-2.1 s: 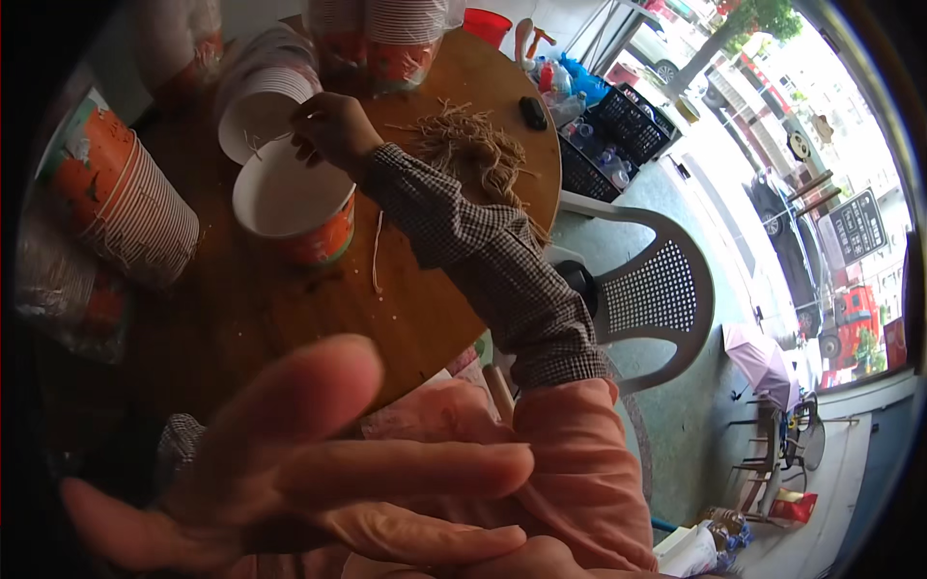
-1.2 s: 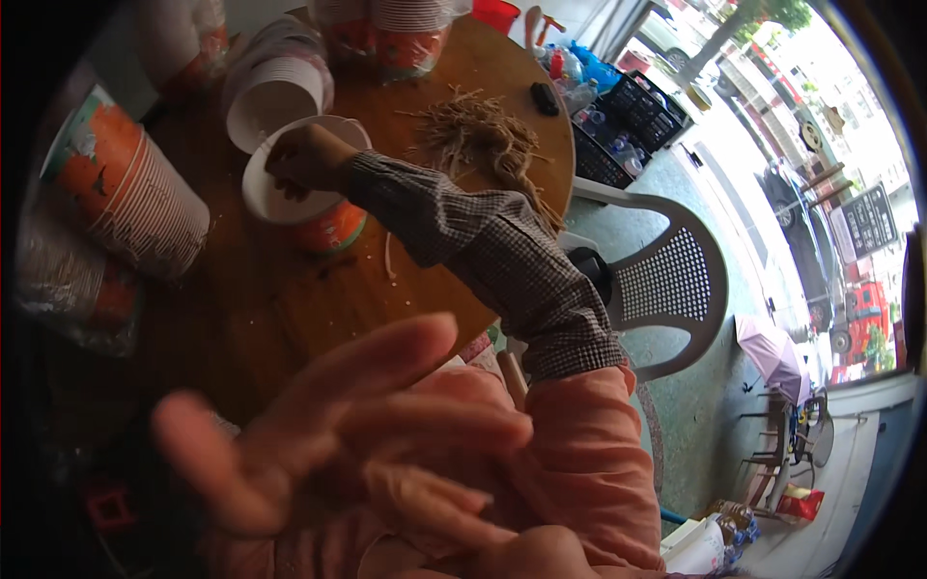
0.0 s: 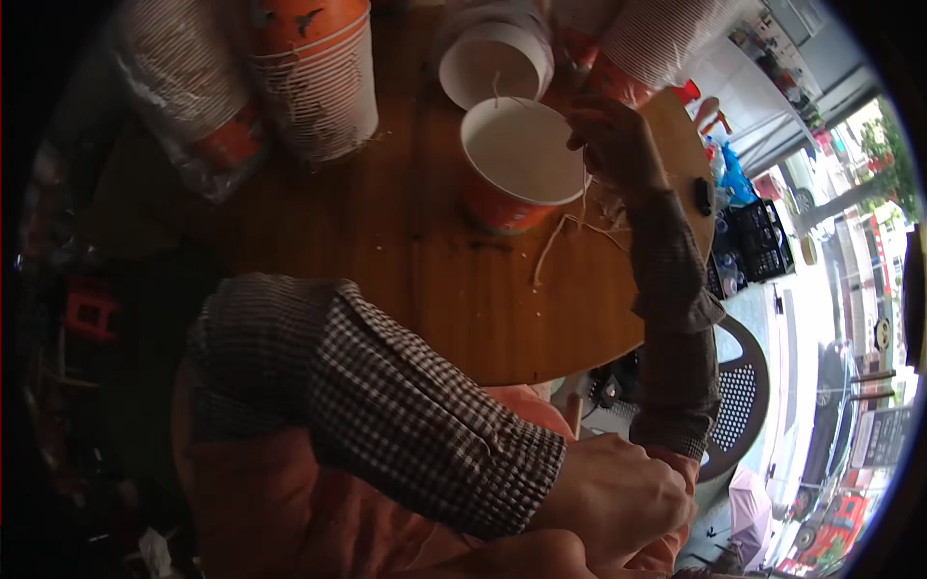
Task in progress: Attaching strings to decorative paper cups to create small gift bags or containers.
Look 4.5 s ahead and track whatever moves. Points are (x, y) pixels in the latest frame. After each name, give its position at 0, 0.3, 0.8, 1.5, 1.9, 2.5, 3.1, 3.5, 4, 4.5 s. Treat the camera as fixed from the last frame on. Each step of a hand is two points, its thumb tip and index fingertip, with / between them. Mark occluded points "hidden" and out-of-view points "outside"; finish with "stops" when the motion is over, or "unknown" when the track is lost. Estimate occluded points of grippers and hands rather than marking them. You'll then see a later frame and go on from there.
orange patterned paper cup: (519, 166) (519, 166) (519, 166) (519, 166) (519, 166) (519, 166) (523, 173) (433, 263) (421, 297) (435, 306)
piece of tan twine: (543, 113) (526, 121) (540, 159) (543, 192) (542, 203) (547, 204) (562, 149) (475, 220) (461, 256) (483, 266)
left hand: (656, 574)/(664, 550) (532, 202)/(542, 196) (508, 285)/(508, 288) (506, 296)/(505, 302) (504, 265)/(506, 292) (535, 284)/(535, 279) (534, 234)/(545, 210) (445, 310)/(447, 295) (436, 341)/(435, 322) (447, 356)/(455, 343)
right hand: (582, 114)/(572, 107) (573, 153)/(557, 137) (590, 258)/(590, 241) (524, 306)/(523, 300) (548, 303)/(552, 301) (556, 299)/(559, 292) (643, 230)/(644, 224) (498, 326)/(507, 318) (481, 347)/(491, 344) (494, 358)/(499, 352)

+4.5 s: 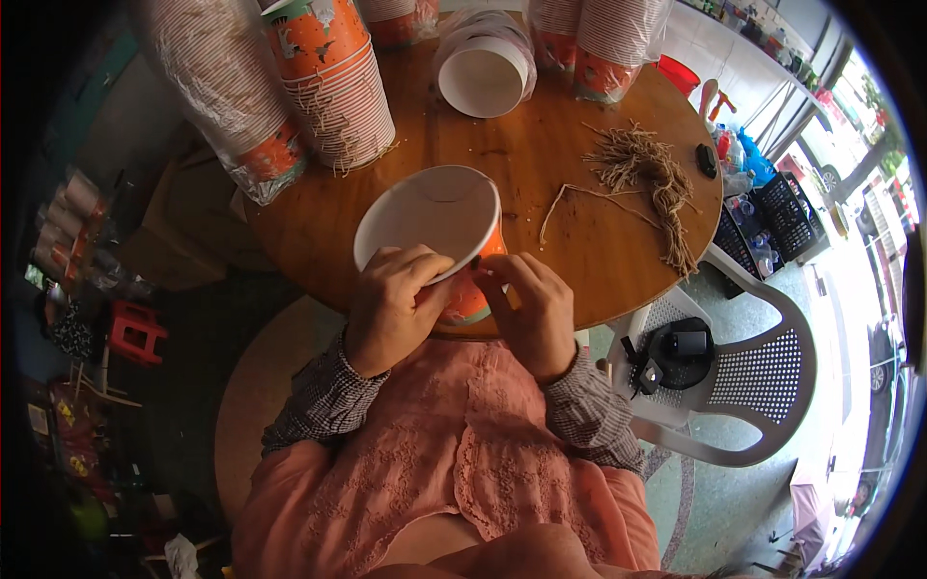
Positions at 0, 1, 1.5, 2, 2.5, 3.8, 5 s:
orange patterned paper cup: (435, 239) (444, 313) stops
piece of tan twine: (466, 194) (487, 239) (480, 242) stops
left hand: (446, 278)/(450, 260) (473, 292)/(467, 273) (482, 306)/(480, 285) (478, 299)/(478, 290) (478, 302)/(476, 292) (459, 278)/(463, 261) (454, 286)/(460, 276)
right hand: (489, 280)/(492, 270) (487, 295)/(492, 289) (492, 284)/(498, 289) (530, 284)/(528, 260) (505, 289)/(509, 284) (483, 287)/(483, 272) (481, 285)/(481, 277)

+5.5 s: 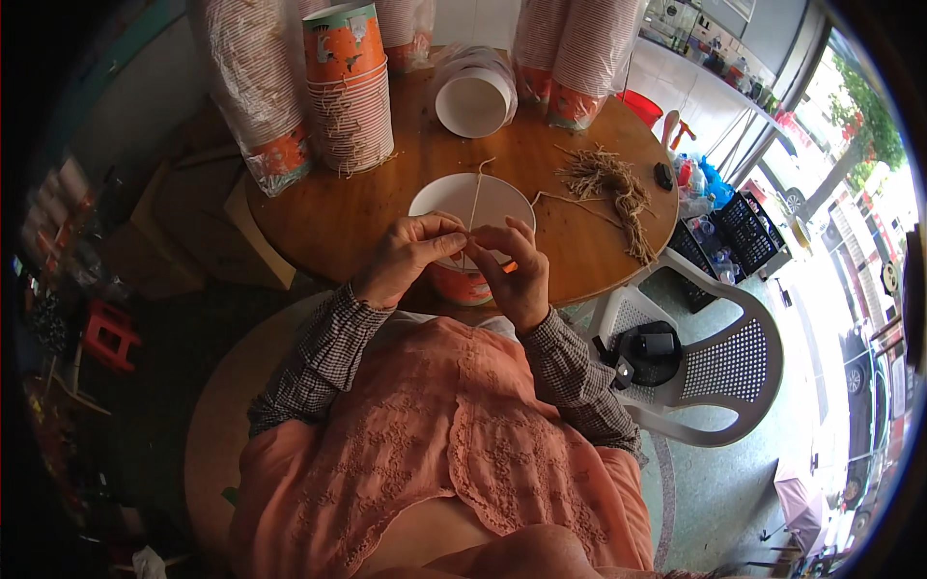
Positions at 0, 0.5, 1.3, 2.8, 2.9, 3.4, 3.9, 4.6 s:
orange patterned paper cup: (472, 234) (472, 234) (472, 234) (472, 234) (472, 234) (472, 226) (472, 222) (434, 107)
piece of tan twine: (474, 211) (476, 213) (470, 213) (482, 216) (488, 217) (493, 231) (480, 245) hidden
left hand: (460, 236)/(469, 239) (462, 246)/(468, 241) (438, 226)/(439, 221) (434, 235)/(428, 234) (437, 236)/(429, 235) (450, 249)/(446, 240) (446, 244)/(444, 234) (392, 45)/(391, 45)
right hand: (476, 251)/(477, 238) (488, 243)/(484, 236) (479, 214)/(474, 213) (526, 200)/(530, 188) (534, 204)/(535, 193) (556, 224)/(552, 210) (523, 268)/(518, 245) (510, 289)/(505, 269)

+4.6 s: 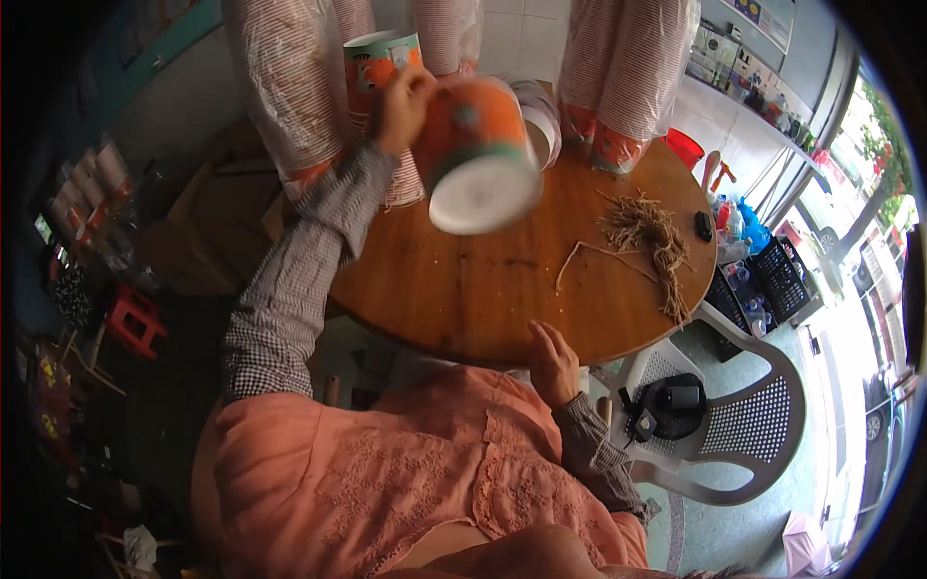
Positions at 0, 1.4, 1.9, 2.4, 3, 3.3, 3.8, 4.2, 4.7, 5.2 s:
orange patterned paper cup: (475, 152) (387, 91) stops
left hand: (433, 81)/(432, 81) (463, 183)/(459, 165) (482, 163)/(474, 158) (493, 165)/(486, 169) (495, 167)/(487, 171) (527, 234)/(520, 204) (424, 274)/(415, 229) (461, 314)/(429, 271) (574, 256)/(555, 232) (558, 288)/(564, 250)
right hand: (540, 343)/(537, 323) (573, 212)/(571, 206) (566, 190)/(565, 189) (527, 191)/(526, 182) (566, 172)/(547, 183) (598, 138)/(572, 144) (597, 158)/(573, 169) (583, 179)/(562, 192) (586, 197)/(573, 208) (608, 191)/(590, 204)

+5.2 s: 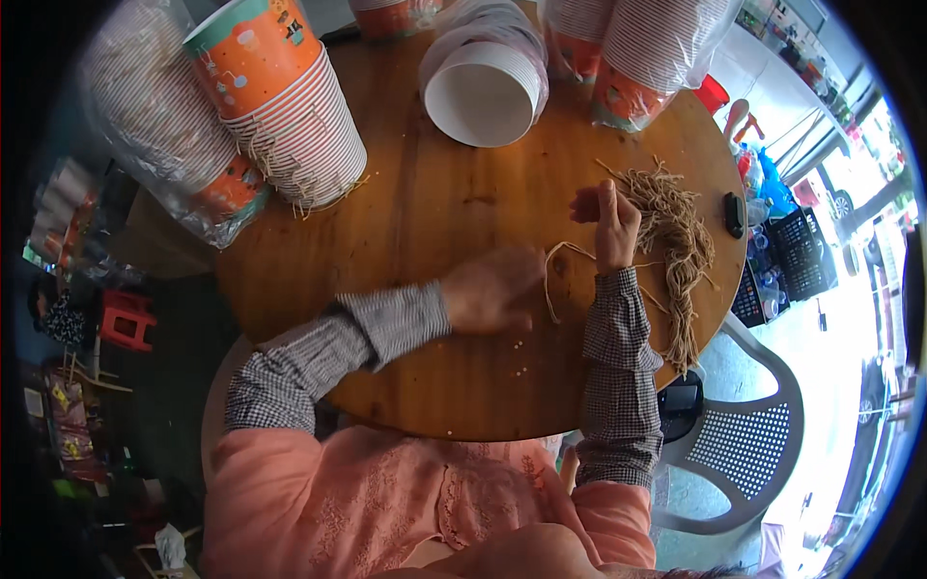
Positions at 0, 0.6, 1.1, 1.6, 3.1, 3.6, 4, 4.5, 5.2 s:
left hand: (528, 315)/(541, 256) (470, 426)/(490, 339) (438, 213)/(412, 172) (532, 272)/(517, 224) (478, 431)/(507, 337) (493, 390)/(522, 305) (545, 357)/(561, 286) (471, 405)/(492, 351) (514, 247)/(526, 217)
right hand: (610, 178)/(581, 192) (593, 175)/(571, 190) (580, 177)/(561, 192) (588, 177)/(567, 192) (577, 180)/(563, 190) (584, 179)/(570, 189) (581, 179)/(568, 191) (590, 192)/(580, 188) (606, 209)/(603, 206)

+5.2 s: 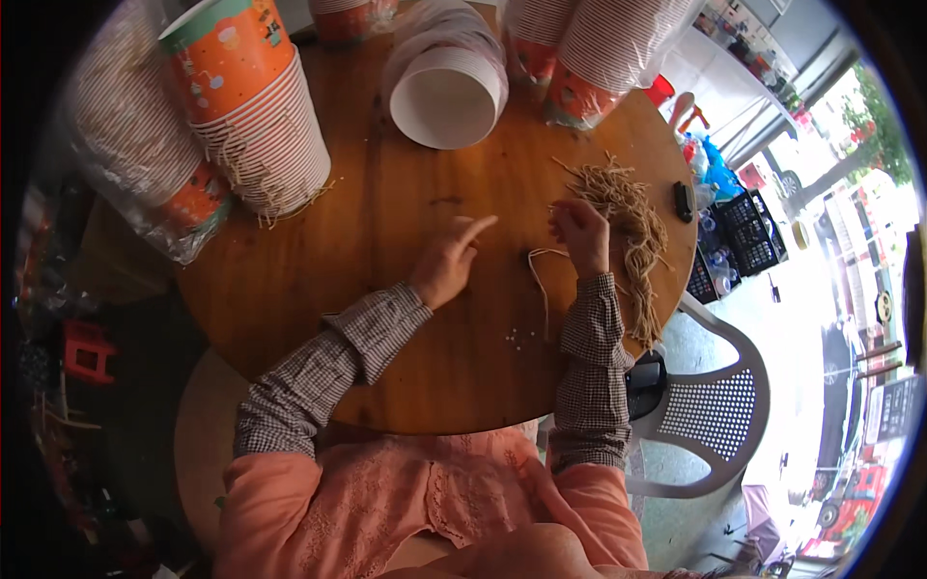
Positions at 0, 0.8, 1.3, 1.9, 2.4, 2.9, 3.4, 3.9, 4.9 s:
long strand of tan twine: (539, 252) (613, 264) (627, 247) (699, 202) (589, 248) (508, 237) (461, 218) (468, 204) (470, 208)
left hand: (483, 247)/(494, 218) (490, 246)/(493, 241) (583, 236)/(587, 218) (610, 242)/(607, 236) (536, 227)/(544, 238) (386, 204)/(397, 208) (435, 191)/(446, 191) (477, 180)/(483, 182) (471, 185)/(470, 209)
right hand: (566, 208)/(562, 205) (634, 249)/(635, 249) (648, 241)/(647, 236) (756, 173)/(752, 165) (565, 272)/(565, 265) (634, 247)/(629, 243) (499, 193)/(500, 185) (491, 171)/(488, 172) (488, 200)/(485, 198)

